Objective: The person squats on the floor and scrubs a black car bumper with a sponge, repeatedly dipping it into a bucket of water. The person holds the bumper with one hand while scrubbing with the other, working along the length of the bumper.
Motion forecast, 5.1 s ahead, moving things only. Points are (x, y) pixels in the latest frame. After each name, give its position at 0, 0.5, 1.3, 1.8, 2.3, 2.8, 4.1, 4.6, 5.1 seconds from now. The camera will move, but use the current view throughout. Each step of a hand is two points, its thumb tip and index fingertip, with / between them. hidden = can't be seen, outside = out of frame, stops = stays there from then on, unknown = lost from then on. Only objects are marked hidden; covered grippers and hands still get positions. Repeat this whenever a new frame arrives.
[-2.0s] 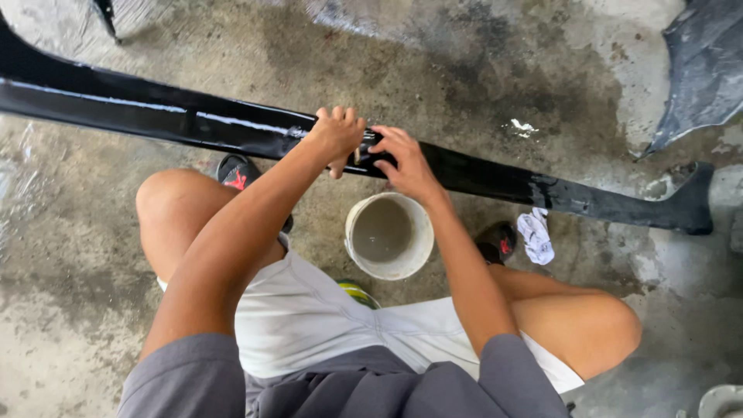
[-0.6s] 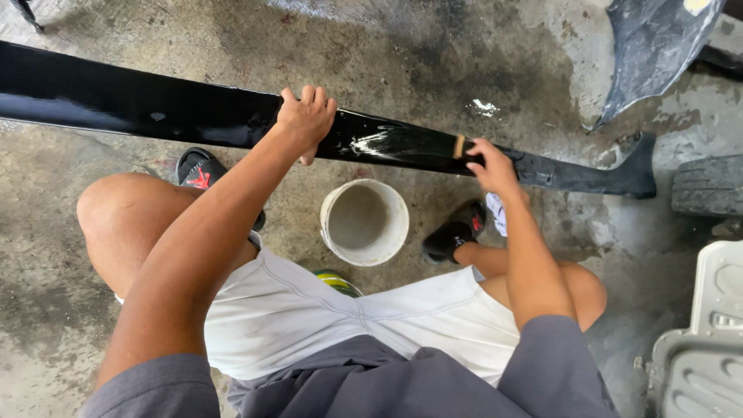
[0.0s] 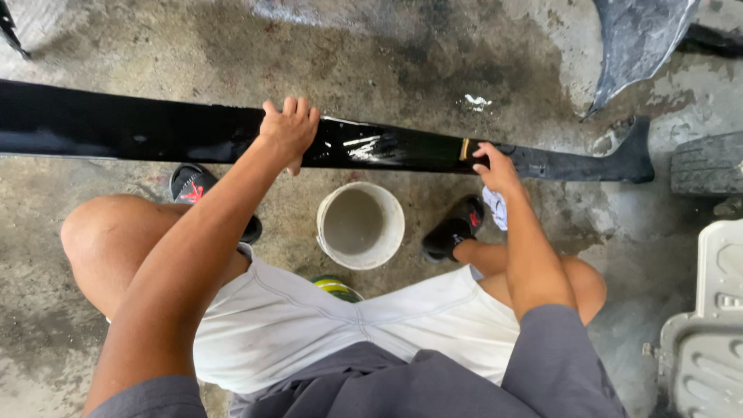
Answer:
long black car bumper strip: (304, 138) (298, 138) (301, 132) (302, 130) (299, 135) (291, 140) (289, 138) (280, 133) (276, 130)
black and tan sponge block: (472, 152) (436, 143) (366, 225) (369, 187) (488, 158) (464, 151) (475, 150) (470, 156) (390, 148)
left hand: (290, 174)/(307, 115) (285, 174)/(301, 118) (288, 164)/(303, 108) (288, 166)/(305, 108) (286, 170)/(302, 113) (279, 175)/(294, 117) (279, 173)/(294, 114) (268, 168)/(285, 112) (266, 166)/(283, 108)
right hand: (464, 161)/(466, 139) (440, 161)/(443, 139) (365, 237)/(354, 211) (375, 201)/(364, 182) (468, 151)/(475, 140) (456, 150)/(462, 135) (456, 141)/(463, 134) (462, 155)/(470, 150) (388, 161)/(390, 149)

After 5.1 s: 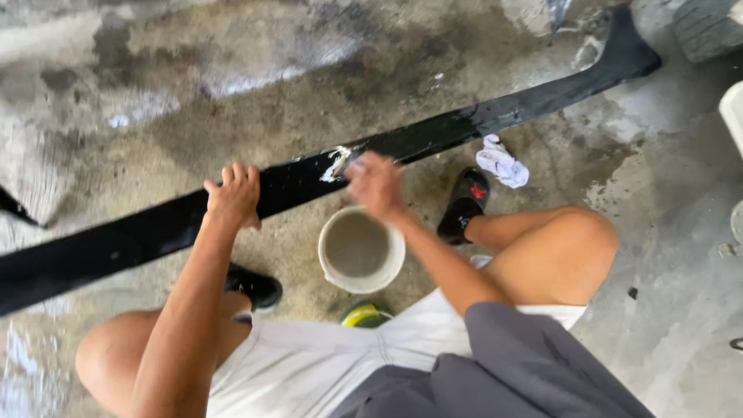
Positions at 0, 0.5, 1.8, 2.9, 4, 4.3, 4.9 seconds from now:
long black car bumper strip: (253, 197) (253, 203) (261, 198) (265, 194) (281, 189) (287, 182) (299, 180)
black and tan sponge block: (358, 167) (311, 183) (382, 153) (344, 158) (316, 204) (473, 137) (434, 158)
left hand: (259, 232)/(250, 176) (258, 237)/(252, 182) (268, 231)/(261, 176) (269, 229)/(264, 175) (282, 222)/(277, 167) (291, 214)/(285, 162) (304, 213)/(294, 151)
right hand: (361, 179)/(358, 168) (332, 194)/(327, 182) (398, 165)/(388, 153) (362, 171)/(355, 156) (345, 207)/(329, 203) (468, 142)/(478, 128) (448, 151)/(435, 132)

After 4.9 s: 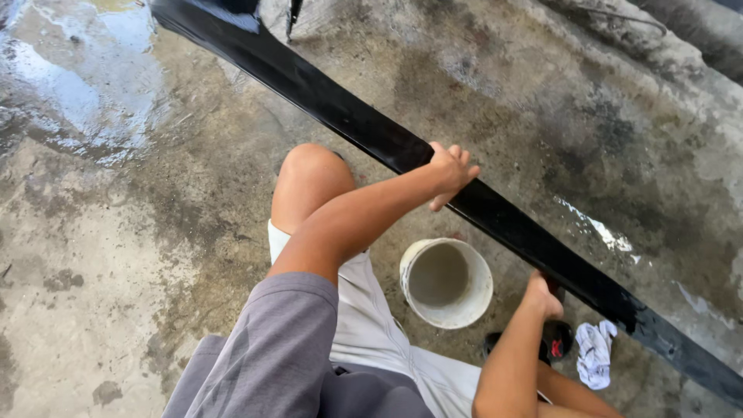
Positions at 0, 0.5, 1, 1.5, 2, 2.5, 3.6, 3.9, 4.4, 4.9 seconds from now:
long black car bumper strip: (455, 188) (457, 194) (447, 199) (435, 187) (432, 187) (430, 186) (425, 176) stops
black and tan sponge block: (549, 283) (501, 254) (466, 243) (435, 273) (456, 234) (535, 247) (565, 291) (463, 218) (447, 220) (550, 315)
left hand: (432, 211)/(475, 167) (455, 245)/(493, 192) (430, 221)/(461, 188) (418, 210)/(457, 177) (411, 206)/(450, 172) (410, 207)/(445, 174) (406, 200)/(441, 165) stops
right hand: (567, 292)/(574, 269) (516, 264)/(529, 239) (489, 242)/(474, 222) (425, 269)/(448, 265) (447, 247)/(452, 228) (525, 249)/(536, 232) (543, 283)/(565, 275) (465, 244)/(474, 228) (460, 242)/(460, 227) (534, 312)/(557, 310)

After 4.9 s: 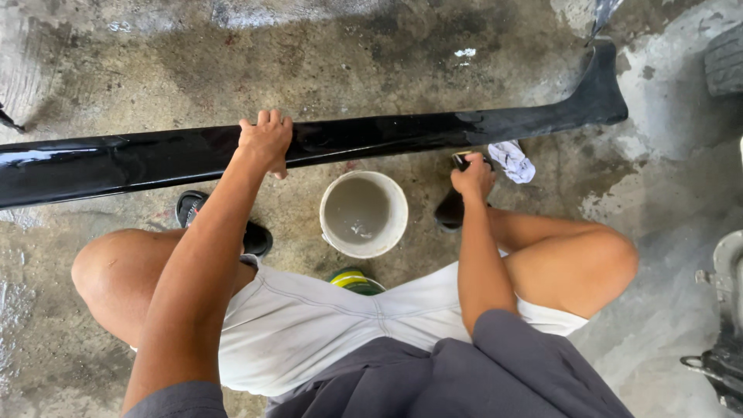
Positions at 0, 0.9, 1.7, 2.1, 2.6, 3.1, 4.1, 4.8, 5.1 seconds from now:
long black car bumper strip: (279, 146) (281, 150) (274, 150) (272, 147) (270, 146) (271, 135) (273, 143) (299, 152) (303, 155)
black and tan sponge block: (464, 161) (348, 183) (310, 142) (429, 127) (468, 143) (432, 151) (384, 160) (384, 168) (384, 168)
left hand: (279, 179)/(285, 124) (279, 183)/(286, 130) (277, 184)/(282, 129) (274, 181)/(281, 126) (269, 179)/(278, 124) (275, 172)/(281, 115) (274, 180)/(294, 113) (329, 179)/(319, 130) (343, 185)/(324, 127)
right hand: (453, 169)/(466, 153) (351, 199)/(346, 183) (325, 154)/(328, 140) (419, 131)/(428, 123) (446, 137)/(457, 135) (416, 152)/(432, 152) (403, 153)/(390, 137) stops

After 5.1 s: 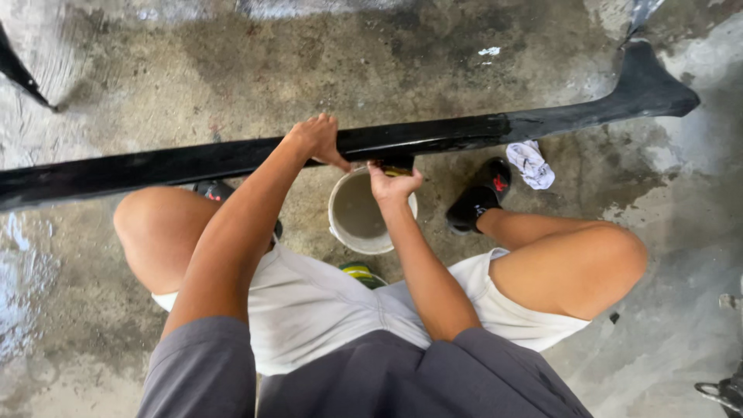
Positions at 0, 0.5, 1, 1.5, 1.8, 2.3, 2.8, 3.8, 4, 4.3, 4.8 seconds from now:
long black car bumper strip: (316, 149) (329, 156) (334, 161) (342, 155) (334, 146) (329, 144) (332, 131) (329, 128) (324, 136) (314, 143) (299, 151)
black and tan sponge block: (396, 166) (404, 167) (404, 173) (400, 180) (365, 201) (358, 212) (391, 111) (551, 153) (480, 152) (463, 157) (421, 169)
left hand: (354, 180)/(339, 122) (360, 173)/(355, 143) (379, 172)/(360, 148) (372, 176)/(356, 159) (364, 173)/(354, 128) (360, 170)/(352, 114) (359, 161)/(351, 102) (348, 155)/(348, 101) (345, 161)/(344, 105) (347, 174)/(340, 118) (329, 187)/(328, 130)
right hand: (417, 157)/(402, 139) (424, 158)/(407, 138) (422, 160)/(401, 145) (416, 166)/(382, 158) (355, 198)/(356, 181) (348, 223)/(345, 194) (408, 132)/(396, 106) (581, 139)/(566, 122) (502, 137)/(499, 114) (492, 149)/(490, 127) (446, 161)/(443, 134)

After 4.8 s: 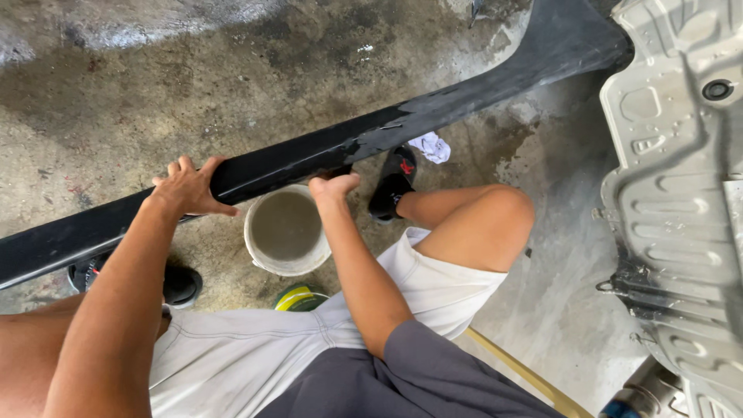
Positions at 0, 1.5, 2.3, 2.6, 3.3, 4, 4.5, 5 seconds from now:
long black car bumper strip: (197, 189) (226, 178) (234, 170) (239, 170) (232, 173) (231, 168) (234, 164) (235, 163)
black and tan sponge block: (334, 173) (313, 204) (293, 213) (336, 119) (279, 138) (273, 148) (316, 120) (432, 74)
left hand: (244, 218)/(224, 158) (265, 200)/(236, 148) (270, 191)/(243, 133) (272, 190)/(247, 139) (274, 192)/(250, 116) (267, 190)/(243, 112) (266, 190)/(241, 128) (267, 184)/(245, 125)
right hand: (355, 160)/(345, 135) (318, 189)/(314, 189) (301, 221)/(287, 207) (342, 135)/(323, 117) (307, 148)/(292, 132) (306, 149)/(291, 136) (340, 129)/(330, 116) (415, 72)/(422, 68)

